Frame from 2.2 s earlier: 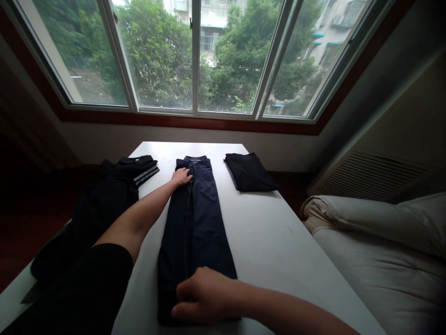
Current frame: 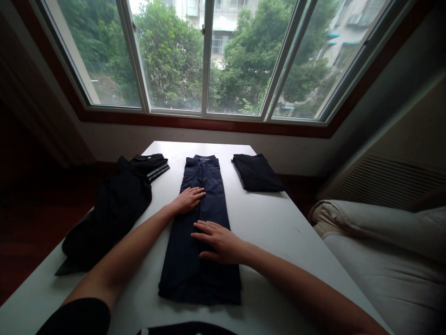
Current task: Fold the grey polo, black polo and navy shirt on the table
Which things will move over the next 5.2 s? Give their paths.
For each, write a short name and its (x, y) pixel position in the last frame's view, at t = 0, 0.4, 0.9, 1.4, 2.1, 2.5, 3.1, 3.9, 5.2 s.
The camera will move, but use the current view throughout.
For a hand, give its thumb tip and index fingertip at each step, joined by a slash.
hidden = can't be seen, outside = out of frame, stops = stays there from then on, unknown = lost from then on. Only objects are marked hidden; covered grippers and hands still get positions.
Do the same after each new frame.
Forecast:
navy blue garment: (202, 220) (202, 220) (202, 220) (202, 220) (199, 222) (200, 221) (200, 218) (198, 205) (198, 203)
left hand: (200, 202)/(207, 195) (202, 204)/(207, 195) (208, 230)/(215, 217) (180, 238)/(199, 241) (177, 264)/(192, 262) (183, 255)/(180, 259) (176, 228)/(175, 234) (168, 208)/(168, 209) (164, 201)/(163, 204)
right hand: (199, 261)/(190, 238) (191, 286)/(190, 279) (208, 247)/(203, 250) (238, 242)/(238, 238) (218, 307)/(211, 269) (213, 320)/(212, 284) (221, 286)/(218, 277) (231, 216)/(230, 213) (235, 215)/(228, 209)

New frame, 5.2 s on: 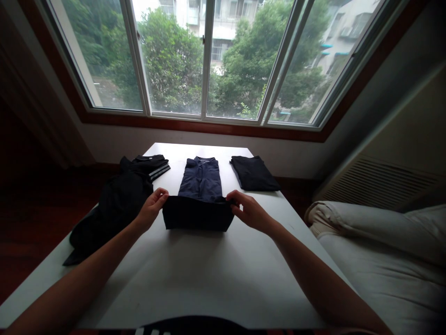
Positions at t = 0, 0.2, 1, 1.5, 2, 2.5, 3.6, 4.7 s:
left hand: (169, 195)/(167, 198) (168, 195)/(167, 198) (169, 195)/(167, 197) (173, 198)/(171, 201) (177, 201)/(179, 198) (177, 204)/(178, 198) (178, 205)/(177, 202) (177, 205)/(178, 203)
right hand: (233, 207)/(227, 202) (236, 217)/(225, 212) (236, 210)/(225, 205) (226, 210)/(222, 202) (226, 213)/(222, 209) (229, 208)/(225, 206) (228, 212)/(224, 205) (228, 211)/(230, 210)

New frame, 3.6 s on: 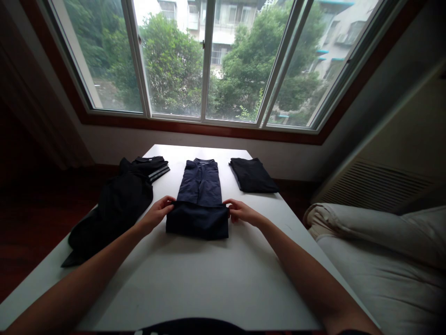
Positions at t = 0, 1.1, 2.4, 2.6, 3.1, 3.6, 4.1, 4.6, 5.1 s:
left hand: (177, 207)/(177, 203) (177, 206)/(177, 204) (179, 209)/(182, 195) (180, 210)/(183, 201) (176, 208)/(174, 215) (179, 211)/(182, 209) (168, 226)/(185, 210) (174, 228)/(184, 225) (182, 236)/(196, 223)
right hand: (227, 214)/(223, 206) (227, 213)/(229, 211) (222, 209)/(218, 201) (221, 209)/(220, 206) (225, 210)/(230, 223) (220, 220)/(218, 221) (224, 224)/(216, 225) (229, 217)/(220, 220) (229, 211)/(221, 212)

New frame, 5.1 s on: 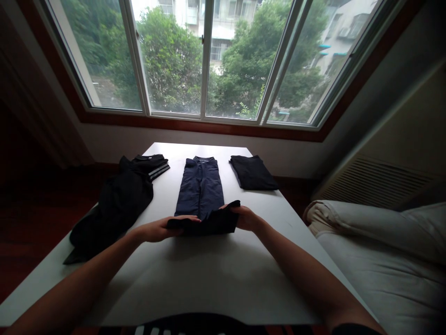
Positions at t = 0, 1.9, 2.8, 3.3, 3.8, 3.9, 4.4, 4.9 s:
left hand: (183, 233)/(197, 220) (188, 167)/(191, 174) (186, 175)/(186, 171) (184, 179)/(185, 174) (184, 173)/(184, 168) (184, 174)/(184, 169) (188, 183)/(185, 178) (170, 221)/(175, 227)

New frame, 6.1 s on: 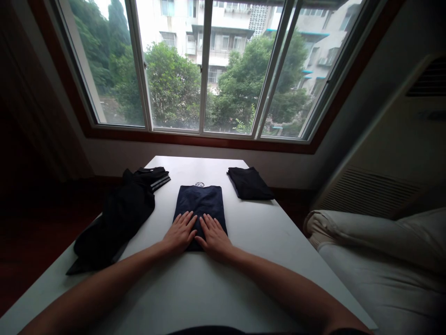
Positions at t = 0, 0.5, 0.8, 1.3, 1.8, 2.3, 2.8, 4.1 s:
left hand: (195, 232)/(197, 218) (195, 241)/(196, 222) (192, 231)/(191, 216) (200, 203)/(200, 195) (195, 197)/(191, 190) (192, 199)/(190, 194) (199, 204)/(197, 197) unknown
right hand: (195, 239)/(199, 220) (213, 253)/(210, 232) (227, 226)/(222, 226) (202, 203)/(201, 194) (208, 200)/(212, 192) (210, 200)/(209, 195) (204, 205)/(203, 197) (207, 203)/(205, 197)

